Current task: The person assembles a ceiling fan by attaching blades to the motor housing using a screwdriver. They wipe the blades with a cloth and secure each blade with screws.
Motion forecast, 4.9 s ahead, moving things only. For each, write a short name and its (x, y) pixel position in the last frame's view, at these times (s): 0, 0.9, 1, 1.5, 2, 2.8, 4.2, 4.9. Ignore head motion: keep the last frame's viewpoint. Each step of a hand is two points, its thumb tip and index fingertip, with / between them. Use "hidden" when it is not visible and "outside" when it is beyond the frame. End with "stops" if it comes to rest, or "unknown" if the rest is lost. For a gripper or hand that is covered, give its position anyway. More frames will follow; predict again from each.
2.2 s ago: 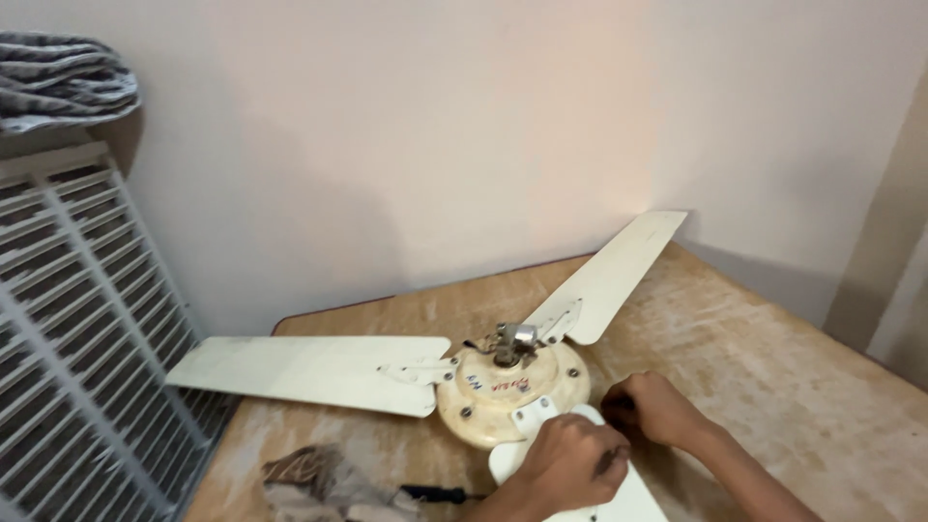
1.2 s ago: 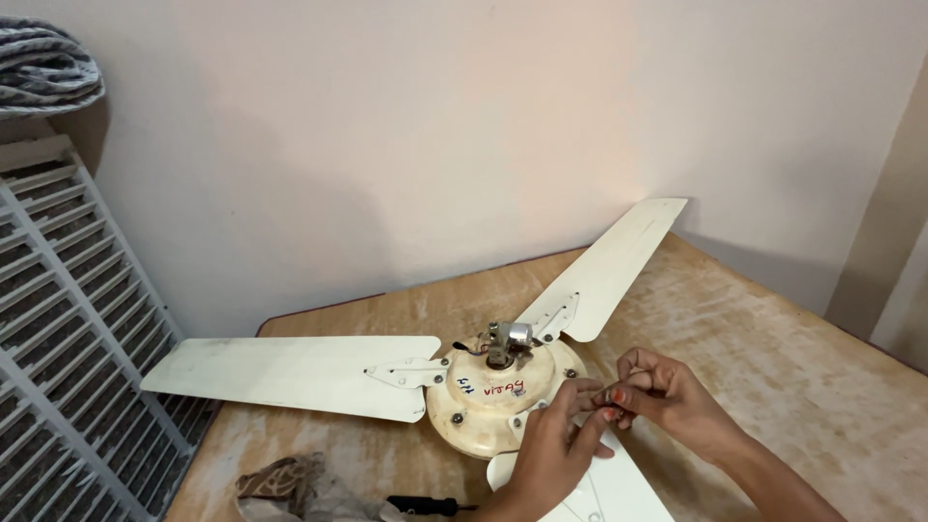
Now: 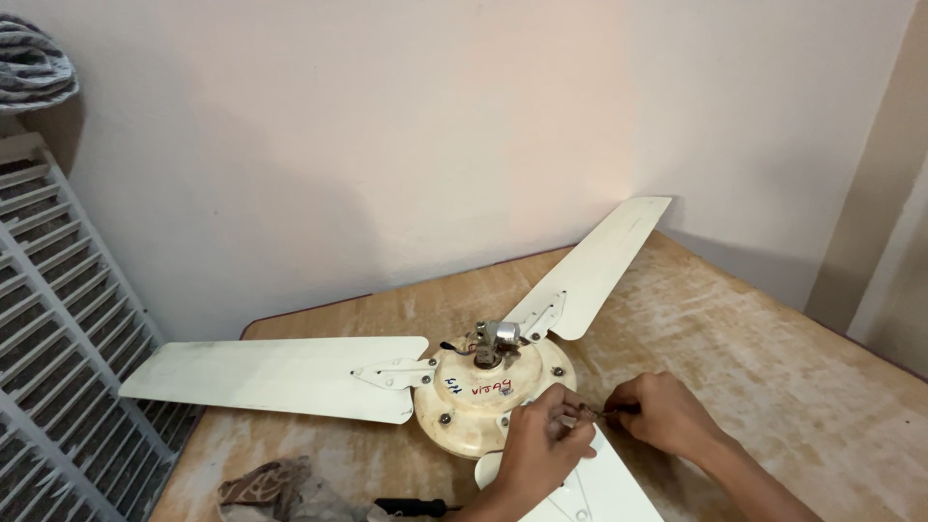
small metal screw: (586, 410) (592, 411) (594, 411) (591, 410) (585, 400) (582, 396) stops
small metal washer: hidden hidden hidden (604, 370) (585, 395) stops
left hand: (589, 424)/(584, 417) (592, 420)/(589, 413) (594, 420)/(591, 413) (593, 419)/(591, 409) (584, 413)/(586, 405) (578, 406)/(580, 399) stops
right hand: (628, 418)/(611, 407) (630, 416)/(604, 405) (629, 417)/(607, 408) (611, 380)/(610, 379) (593, 401)/(586, 404) (594, 396)/(581, 392) (592, 405)/(578, 398) (596, 399)/(582, 381)

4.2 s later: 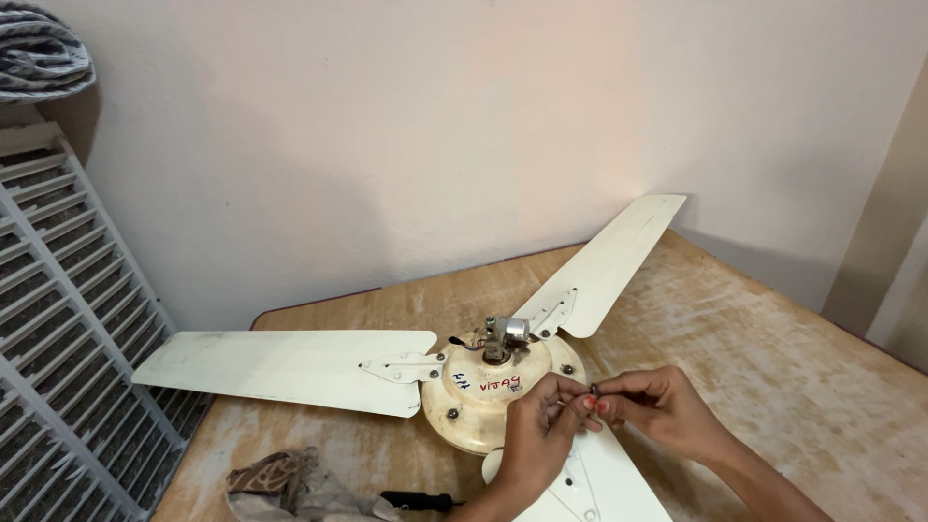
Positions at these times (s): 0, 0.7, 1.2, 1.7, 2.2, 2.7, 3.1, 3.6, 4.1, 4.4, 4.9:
small metal screw: (593, 391) (594, 389) (597, 397) (574, 415) (581, 413) (579, 417) (581, 414) (579, 387) (547, 402) stops
left hand: (589, 399)/(587, 397) (588, 401)/(592, 398) (592, 408)/(587, 402) (622, 479)/(594, 478) (573, 520)/(601, 483) outside/(576, 495) outside/(584, 486) stops
right hand: (603, 404)/(588, 397) (608, 398)/(593, 380) (603, 403)/(586, 399) (595, 419)/(576, 417) (592, 419)/(580, 415) (593, 422)/(582, 420) (592, 424)/(579, 421) (591, 392)/(580, 387) (559, 403)/(549, 399) (555, 404)/(545, 402) (553, 411)/(542, 404)

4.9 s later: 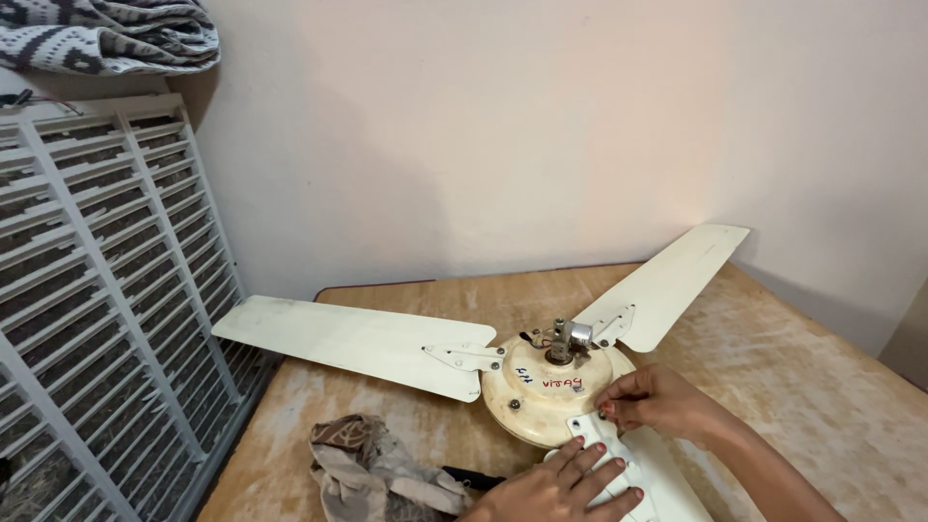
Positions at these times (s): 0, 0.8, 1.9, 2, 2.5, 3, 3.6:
left hand: outside/(636, 486) (610, 521)/(639, 487) (602, 516)/(629, 483) (601, 516)/(627, 482) (603, 515)/(626, 477) (599, 514)/(623, 478) outside/(626, 471)

